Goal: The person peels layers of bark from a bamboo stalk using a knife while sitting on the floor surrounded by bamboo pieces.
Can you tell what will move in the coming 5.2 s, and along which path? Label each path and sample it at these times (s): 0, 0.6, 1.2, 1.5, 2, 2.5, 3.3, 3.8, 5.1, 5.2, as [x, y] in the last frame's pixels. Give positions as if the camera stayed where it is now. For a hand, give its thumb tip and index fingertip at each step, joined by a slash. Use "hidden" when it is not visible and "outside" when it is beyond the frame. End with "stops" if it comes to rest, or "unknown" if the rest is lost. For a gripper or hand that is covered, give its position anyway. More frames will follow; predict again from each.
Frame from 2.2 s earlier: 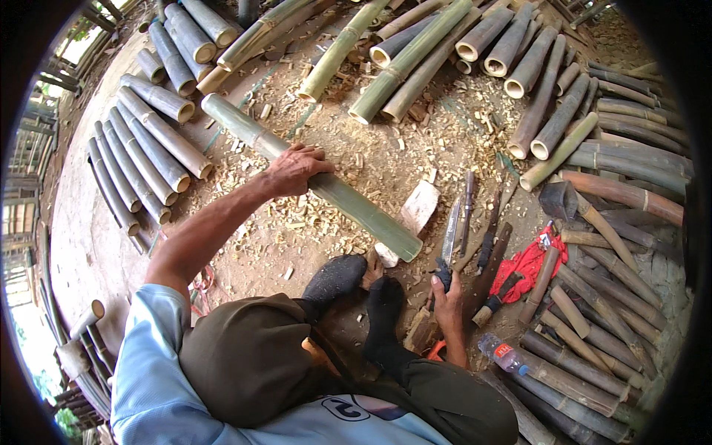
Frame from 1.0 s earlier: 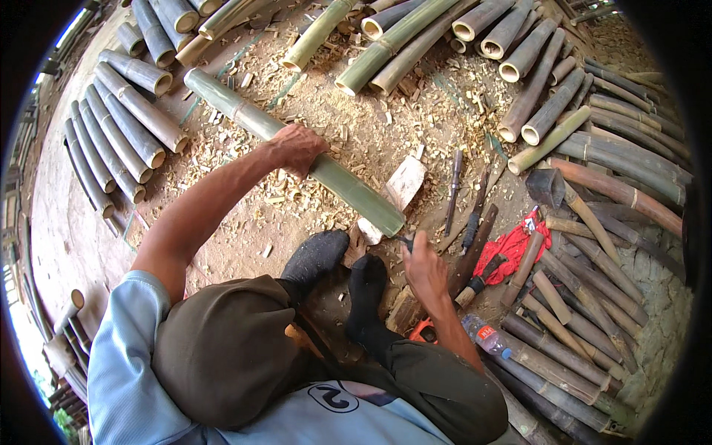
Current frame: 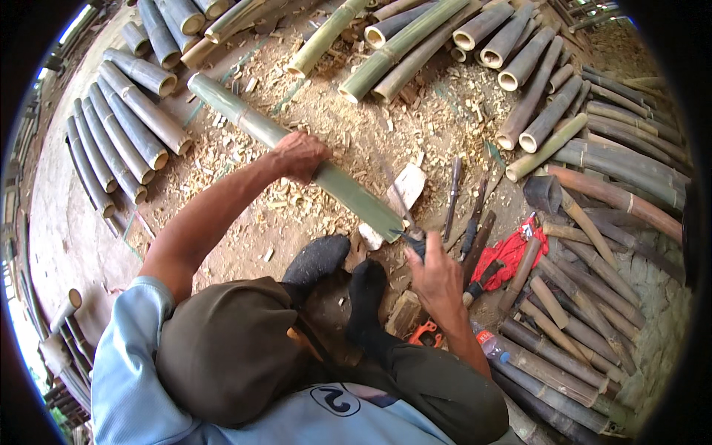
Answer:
long knife with black handle: [405, 211] [430, 230] [408, 219] [417, 223] [411, 217] [424, 209] [405, 205] [423, 195] [434, 204] [441, 220]
left hand: [307, 174]/[317, 163] [321, 167]/[326, 159] [313, 172]/[318, 158] [322, 168]/[329, 154] [313, 184]/[331, 161] [311, 180]/[321, 167] [323, 174]/[323, 161] [320, 171]/[326, 157] stops
right hand: [409, 251]/[426, 241] [418, 254]/[435, 247] [414, 251]/[430, 248] [424, 256]/[438, 252] [420, 255]/[436, 252] [422, 254]/[439, 247] [417, 250]/[434, 244] [420, 247]/[438, 239] [419, 251]/[435, 243] [420, 252]/[436, 244]

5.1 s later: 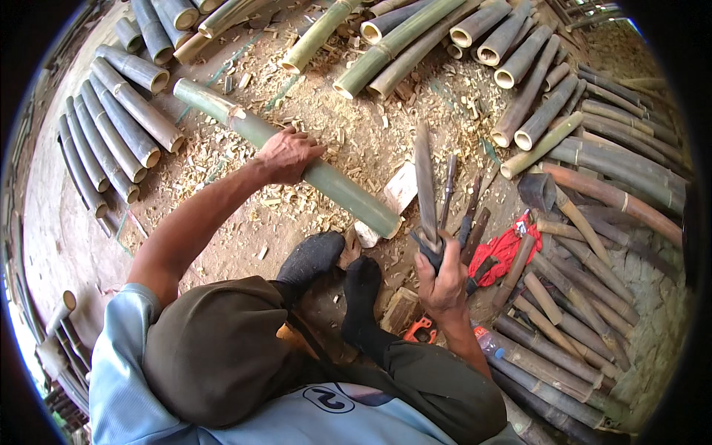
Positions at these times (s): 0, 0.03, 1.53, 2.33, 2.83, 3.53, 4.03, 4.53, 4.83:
long knife with black handle: [427, 202] [434, 218] [405, 206] [405, 214] [411, 200] [416, 222] [409, 216] [415, 217] [422, 229]
left hand: [303, 172]/[310, 159] [307, 171]/[314, 157] [304, 179]/[318, 154] [313, 181]/[322, 164] [314, 174]/[320, 160] [318, 171]/[327, 155] [304, 181]/[316, 153] [303, 178]/[317, 153] [307, 176]/[316, 158]
right hand: [413, 249]/[428, 241] [414, 250]/[429, 242] [416, 246]/[430, 240] [412, 253]/[426, 247] [417, 245]/[431, 237] [424, 257]/[438, 253] [414, 258]/[429, 252] stops

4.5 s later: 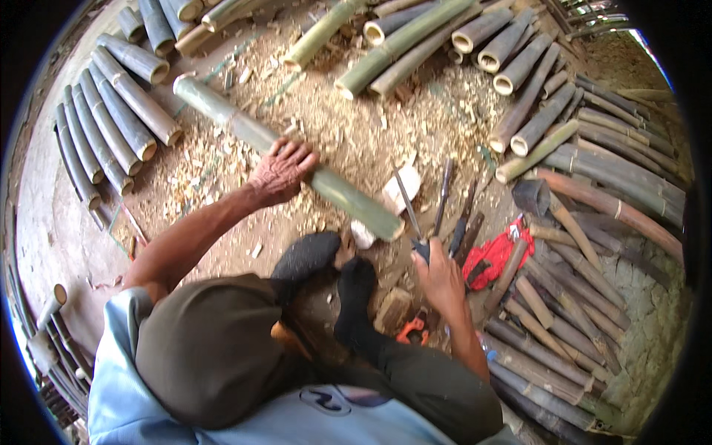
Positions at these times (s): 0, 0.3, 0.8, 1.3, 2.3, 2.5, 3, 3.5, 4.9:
green bamboo stalk: [288, 156] [286, 156] [284, 153] [316, 129] [376, 147] [400, 159] [415, 163] [412, 163] [416, 167]
long knife with black handle: [411, 216] [418, 228] [403, 221] [454, 206] [421, 206] [382, 177] [390, 198] [369, 209] [359, 222]
left hand: [297, 174]/[313, 149] [302, 173]/[312, 154] [310, 171]/[317, 155] [334, 146]/[340, 128] [292, 222]/[278, 182] [329, 254]/[317, 220] [354, 261]/[349, 246] [351, 265]/[350, 251] [350, 266]/[349, 244]
right hand: [416, 253]/[432, 246] [413, 257]/[428, 248] [418, 248]/[431, 242] [436, 250]/[442, 246] [421, 226]/[416, 227] [398, 219]/[406, 220] [405, 218]/[417, 219] [403, 223]/[412, 224] [397, 236]/[412, 235]

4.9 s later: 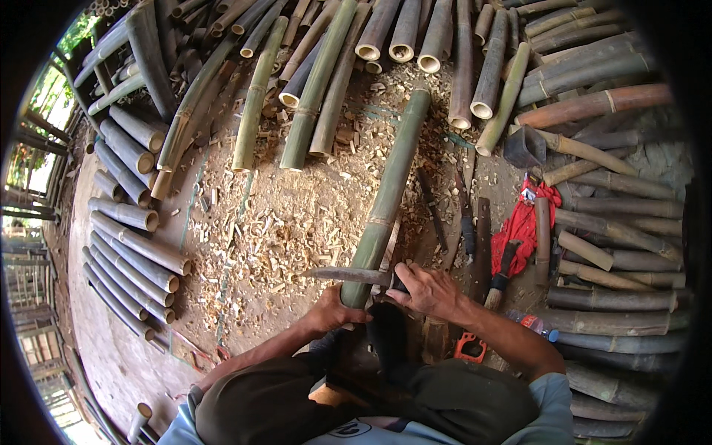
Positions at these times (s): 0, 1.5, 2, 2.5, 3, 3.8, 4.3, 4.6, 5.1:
green bamboo stalk: [388, 200] [384, 200] [386, 203] [381, 204] [374, 195] [383, 199] stops
long knife with black handle: [358, 276] [366, 255] [412, 205] [409, 231] [380, 228] [403, 213] [392, 218] [386, 219] [392, 212]
left hand: [367, 317]/[363, 297] [355, 312]/[348, 285] [360, 316]/[355, 289] [353, 314]/[357, 287] [366, 304]/[353, 291] [358, 305]/[361, 284] [359, 308]/[352, 287] [366, 312]/[360, 290] [363, 304]/[354, 290]
right hand: [398, 273]/[414, 263] [399, 264]/[414, 255] [418, 241]/[433, 239] [414, 251]/[426, 246] [405, 244]/[420, 241] [415, 240]/[430, 237] [409, 246]/[424, 241] [408, 242]/[423, 235] [412, 241]/[427, 238]

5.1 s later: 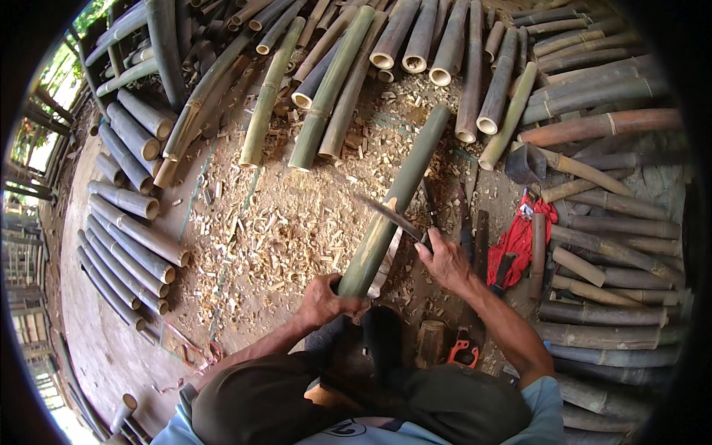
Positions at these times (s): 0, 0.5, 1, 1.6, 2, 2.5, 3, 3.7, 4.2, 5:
green bamboo stalk: [395, 202] [394, 199] [395, 202] [370, 197] [277, 145] [262, 92] [237, 157] stops
long knife with black handle: [395, 219] [428, 201] [413, 244] [432, 239] [422, 243] [411, 244] [412, 243] [421, 259] [419, 243] [404, 259]
thick pale green bamboo stalk: [329, 87] [329, 87] [329, 87] [329, 87] [329, 87] [329, 87] [325, 80] [273, 184] [276, 238] [274, 241]
left hand: [363, 308]/[354, 294] [365, 306]/[356, 293] [363, 311]/[362, 299] [360, 303]/[361, 286] [318, 270]/[300, 251] [279, 167]/[254, 146] [322, 159]/[301, 143] [292, 173]/[300, 173] [284, 223]/[285, 232] [292, 258]/[299, 236]
right hand: [413, 249]/[427, 246] [428, 234]/[438, 237] [420, 251]/[431, 249] [432, 258]/[428, 269] [417, 266]/[417, 268] [415, 269]/[412, 275] [416, 268]/[413, 275] [415, 273]/[417, 275] [413, 279]/[426, 264] [419, 298]/[427, 276]

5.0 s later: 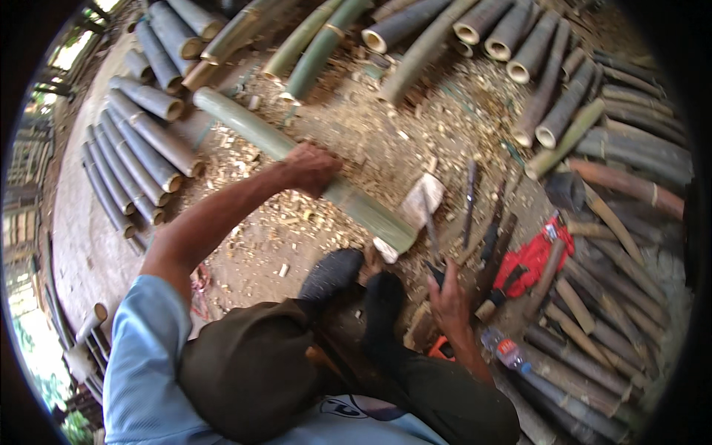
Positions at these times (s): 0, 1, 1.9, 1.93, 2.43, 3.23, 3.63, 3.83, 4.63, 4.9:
long knife with black handle: [432, 234] [412, 216] [430, 212] [434, 225] [428, 230] [432, 214] [419, 203] [430, 246] [433, 232] [439, 226]
left hand: [316, 193]/[329, 173] [321, 183]/[329, 172] [329, 181]/[337, 167] [330, 181]/[338, 167] [333, 181]/[339, 168] [317, 197]/[333, 175] [316, 191]/[327, 177] [320, 186]/[331, 171] [328, 187]/[334, 176] [331, 185]/[331, 173]
right hand: [433, 278]/[447, 259] [422, 263]/[436, 252] [426, 262]/[443, 249] [426, 265]/[443, 252] [432, 262]/[447, 256] [433, 271]/[448, 248] [423, 265]/[441, 247] [431, 265]/[447, 257] [440, 265]/[455, 257] [430, 267]/[446, 250]

